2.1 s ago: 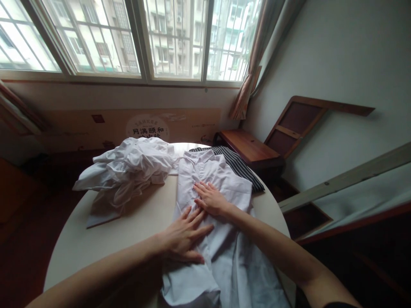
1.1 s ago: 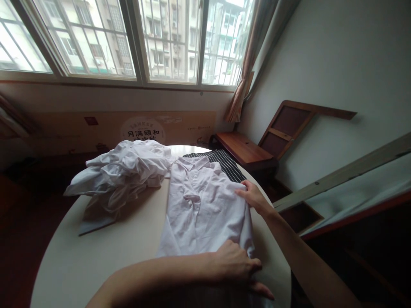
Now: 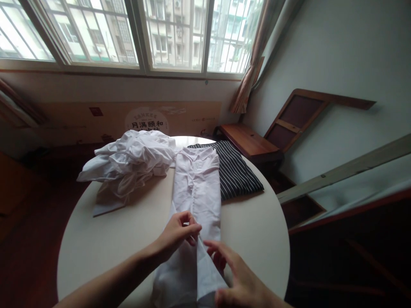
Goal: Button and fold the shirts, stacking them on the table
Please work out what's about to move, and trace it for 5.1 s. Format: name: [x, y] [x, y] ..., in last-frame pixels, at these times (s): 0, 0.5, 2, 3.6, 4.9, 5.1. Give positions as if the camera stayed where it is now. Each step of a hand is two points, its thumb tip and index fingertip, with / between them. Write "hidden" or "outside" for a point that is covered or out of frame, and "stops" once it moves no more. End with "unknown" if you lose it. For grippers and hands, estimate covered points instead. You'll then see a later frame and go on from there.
white shirt: [199, 214] [198, 220] [200, 206] [204, 223] [200, 190] [199, 188]
left hand: [203, 229]/[193, 229] [183, 255]/[194, 232] [208, 191]/[208, 176] unknown
right hand: [215, 300]/[205, 241] [206, 307]/[211, 307] [210, 153]/[212, 151] [241, 277]/[244, 287] [215, 158]/[219, 160] [216, 163]/[219, 157]

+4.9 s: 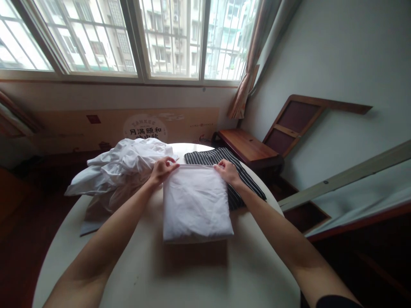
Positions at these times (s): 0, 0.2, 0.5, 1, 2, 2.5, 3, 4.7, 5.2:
white shirt: [196, 204] [196, 201] [195, 200] [195, 200] [196, 208] [209, 171] [219, 145] [224, 161] [225, 166]
white shirt: [123, 167] [123, 167] [123, 167] [123, 167] [123, 167] [123, 167] [123, 167] hidden [141, 181]
left hand: [179, 166]/[175, 164] [183, 169]/[180, 162] [197, 211]/[193, 192] [191, 187]/[191, 175] [171, 211]/[166, 204] [189, 163]/[184, 163] [214, 161]/[210, 160] unknown
right hand: [213, 167]/[217, 168] [214, 172]/[218, 165] [198, 207]/[201, 188] [192, 184]/[193, 172] [224, 217]/[227, 209] [228, 158]/[231, 159] [247, 147]/[237, 145] [221, 166]/[224, 164] [204, 179]/[205, 173]

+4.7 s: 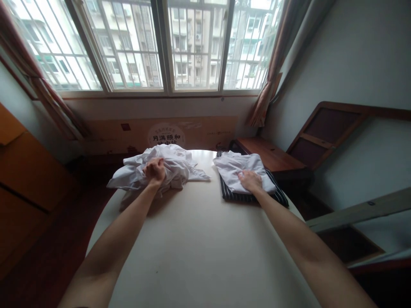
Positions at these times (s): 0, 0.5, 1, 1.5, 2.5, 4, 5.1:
white shirt: hidden [167, 182] [170, 191] [183, 211] [197, 226] [205, 196] [199, 199]
right hand: [239, 174]/[242, 172] [222, 186]/[223, 180] [194, 198]/[187, 194] [244, 233]/[247, 239] [222, 204]/[223, 202] [235, 147]/[237, 146] [281, 178]/[279, 181]

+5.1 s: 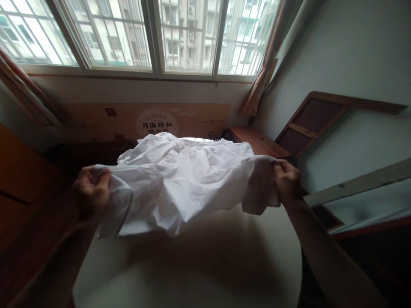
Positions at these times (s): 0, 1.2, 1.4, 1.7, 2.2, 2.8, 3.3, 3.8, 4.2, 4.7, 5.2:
white shirt: [191, 184] [190, 183] [190, 184] [192, 176] [199, 209] [196, 223] [196, 223] [196, 222] [197, 215] [206, 208] [206, 210]
left hand: [112, 171]/[106, 170] [174, 234]/[189, 230] [175, 227]/[182, 219] [167, 199]/[168, 205] unknown
right hand: [272, 162]/[269, 165] [233, 196]/[227, 197] [232, 194]/[228, 196] [230, 194]/[225, 195] [266, 241]/[266, 252] [206, 256]/[191, 224] [193, 224]/[182, 218] [197, 217]/[196, 193] [202, 236]/[194, 227] [234, 166]/[240, 159] [221, 181]/[216, 174]

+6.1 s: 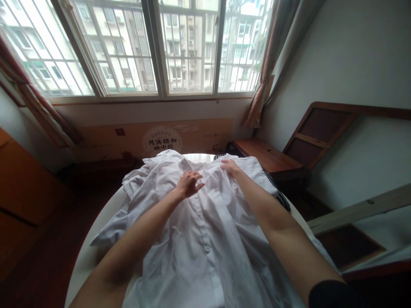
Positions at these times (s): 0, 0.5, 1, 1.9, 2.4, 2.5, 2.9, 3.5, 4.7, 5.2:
white shirt: [209, 231] [211, 224] [212, 218] [220, 240] [222, 247] [222, 248] [220, 254] [204, 249] hidden [209, 222]
left hand: [205, 185]/[203, 179] [185, 159]/[183, 161] [178, 147]/[175, 149] [235, 238]/[238, 218] [223, 243]/[227, 220] [220, 243]/[225, 221] [222, 227]/[224, 215] outside [224, 250]/[233, 236] [187, 165]/[183, 160]
right hand: [220, 168]/[220, 162] [235, 157]/[238, 155] [231, 143]/[232, 140] [301, 224]/[283, 213] [305, 236]/[290, 233] unknown

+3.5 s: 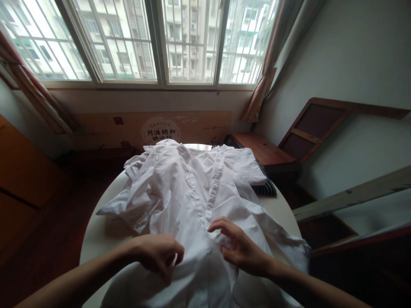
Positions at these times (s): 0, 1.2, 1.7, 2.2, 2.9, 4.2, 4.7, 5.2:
white shirt: [199, 222] hidden [204, 203] [204, 204] [204, 204] [202, 204] [201, 200] [207, 202]
left hand: [166, 276]/[177, 264] [216, 222]/[224, 213] [186, 153]/[182, 148] [179, 144]/[174, 141] [211, 180]/[209, 171] [188, 158]/[187, 154] [180, 148]/[179, 147] unknown

